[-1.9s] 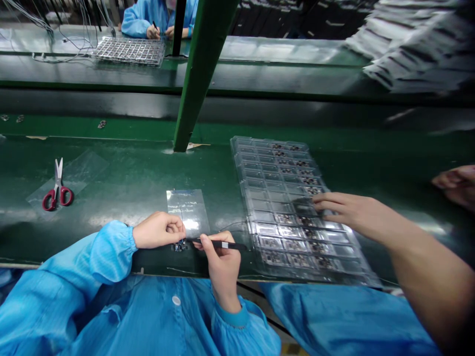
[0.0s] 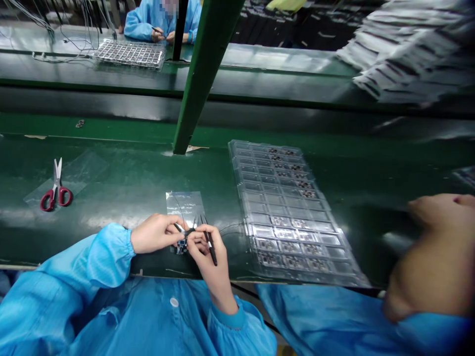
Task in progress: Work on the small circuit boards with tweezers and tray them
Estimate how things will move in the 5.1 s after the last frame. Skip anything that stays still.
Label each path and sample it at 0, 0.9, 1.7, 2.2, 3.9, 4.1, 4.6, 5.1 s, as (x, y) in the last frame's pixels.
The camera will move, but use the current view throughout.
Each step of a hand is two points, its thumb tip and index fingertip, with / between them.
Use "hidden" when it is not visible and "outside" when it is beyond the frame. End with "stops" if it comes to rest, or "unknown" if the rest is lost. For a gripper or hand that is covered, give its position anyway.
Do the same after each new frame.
black tweezers: (210, 243) (203, 242) (218, 247) (213, 241) (230, 244) (219, 248) (208, 239) (197, 241)
small circuit board: (182, 244) (180, 248) (177, 236) (140, 118) hidden hidden hidden hidden
small circuit board: hidden hidden hidden hidden (365, 173) (298, 197) (184, 227) (174, 238)
left hand: (182, 237)/(188, 232) (181, 240)/(188, 234) (176, 228)/(176, 232) (138, 123)/(135, 120) (366, 182)/(362, 180) (304, 198)/(294, 194) (185, 234)/(183, 221) (181, 232)/(180, 231)
right hand: (189, 237)/(195, 234) (187, 241)/(192, 234) (208, 233)/(199, 226) (206, 233)/(199, 229) (225, 234)/(215, 224) (211, 232)/(203, 221) (185, 237)/(194, 228) (175, 238)/(185, 234)

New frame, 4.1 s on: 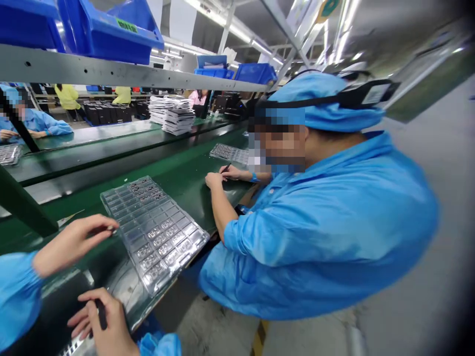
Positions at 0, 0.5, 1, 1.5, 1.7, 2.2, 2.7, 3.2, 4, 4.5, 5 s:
black tweezers: (102, 314) (84, 316) (72, 331) (78, 326) (76, 326) (88, 321) (95, 316) (95, 317) (98, 312) (100, 315) (97, 317)
small circuit board: (115, 232) (55, 327) outside (49, 352) (46, 355) (57, 352) outside outside outside outside outside
left hand: (112, 234)/(118, 230) (55, 336)/(60, 318) (53, 338)/(60, 333) (53, 336)/(57, 337) (54, 336)/(58, 336) (56, 338)/(58, 338) outside (64, 349)/outside (64, 349)/outside (64, 343)/(64, 351) (64, 341)/(64, 352)
right hand: (80, 308)/(78, 299) (52, 342)/(69, 317) outside/(59, 336) (46, 352)/(66, 329) (48, 350)/(69, 329) (65, 335)/(82, 314) (74, 323)/(89, 317) (74, 326)/(92, 326) (78, 319)/(95, 320) (81, 322)/(93, 324) (78, 323)/(91, 324)

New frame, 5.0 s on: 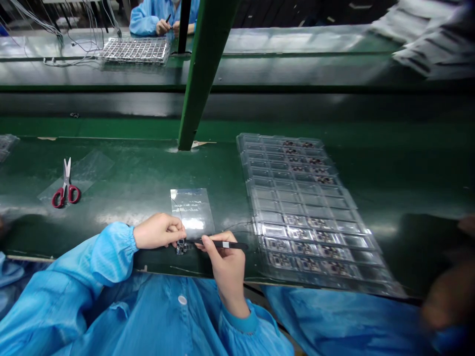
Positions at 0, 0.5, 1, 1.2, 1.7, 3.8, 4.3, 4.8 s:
small circuit board: (180, 245) (180, 245) (181, 248) (182, 243) (184, 248) (150, 126) hidden hidden
left hand: (187, 236)/(181, 239) (187, 236)/(182, 239) (183, 237)/(183, 241) (183, 235)/(183, 237) (187, 237)/(188, 240) (147, 127)/(146, 127) (217, 141)/(221, 137) (302, 145)/(302, 141)
right hand: (203, 235)/(208, 242) (203, 234)/(208, 242) (205, 236)/(210, 245) (216, 235)/(211, 237) (190, 240)/(195, 232) (220, 234)/(215, 223) (209, 240)/(203, 235) unknown

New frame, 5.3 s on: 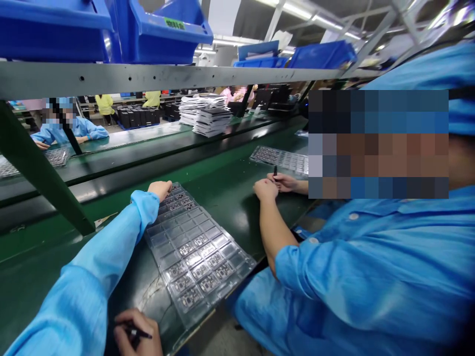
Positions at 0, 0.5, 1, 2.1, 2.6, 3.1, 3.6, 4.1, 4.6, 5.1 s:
black tweezers: (135, 331) (137, 327) (116, 336) (140, 318) (126, 332) (125, 331) (127, 332) (127, 337) stops
small circuit board: hidden (122, 285) (96, 348) (85, 347) outside outside outside outside stops
left hand: (169, 192)/(171, 190) (114, 289)/(120, 276) (91, 352)/(98, 335) (77, 336)/(81, 342) (93, 354)/outside (93, 353)/outside (94, 352)/(97, 354) (95, 346)/(95, 351) stops
right hand: (118, 327)/(114, 321) (125, 322)/(124, 300) (87, 355)/(102, 328) (127, 315)/(127, 305) (106, 338)/(119, 335) (105, 339)/(120, 338) (107, 337)/(124, 334) stops

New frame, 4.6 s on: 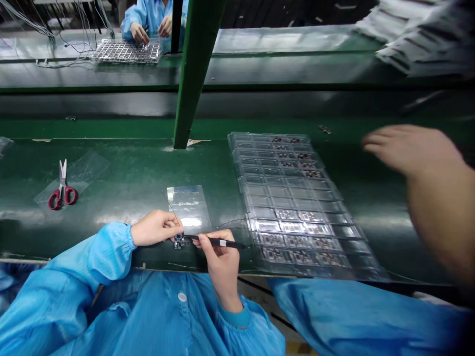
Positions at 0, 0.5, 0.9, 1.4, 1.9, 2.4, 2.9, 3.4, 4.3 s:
black tweezers: (217, 242) (216, 242) (216, 242) (219, 242) (208, 240) (206, 238) (201, 239) (206, 239) (227, 238)
small circuit board: (179, 240) (179, 240) (178, 241) (179, 237) (180, 241) (177, 243) (177, 243) (176, 245) (141, 113)
left hand: (183, 230)/(181, 233) (183, 231)/(180, 233) (184, 233)/(181, 234) (181, 228)/(180, 230) (182, 233)/(186, 233) (179, 235)/(185, 221) (179, 236)/(186, 224) (180, 237)/(186, 224) (119, 115)/(111, 106)
right hand: (200, 233)/(207, 238) (200, 234)/(207, 237) (200, 233)/(206, 237) (207, 233)/(206, 234) (186, 235)/(192, 228) (186, 236)/(191, 226) (184, 236)/(189, 228) (185, 238)/(190, 226) (217, 228)/(208, 223)

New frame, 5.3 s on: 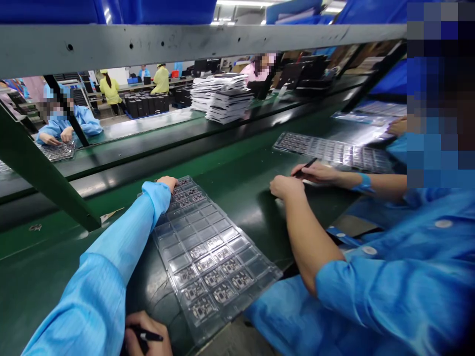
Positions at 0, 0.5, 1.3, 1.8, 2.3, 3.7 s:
black tweezers: (145, 335) (149, 332) outside outside outside (127, 344)
small circuit board: hidden (173, 185) outside outside stops
left hand: (177, 189)/(176, 186) (172, 188)/(174, 186) outside/(113, 340) outside outside outside
right hand: (129, 332)/(120, 320) (137, 320)/(125, 309) outside/(114, 347) outside outside/(108, 355) (104, 350)/(121, 351)

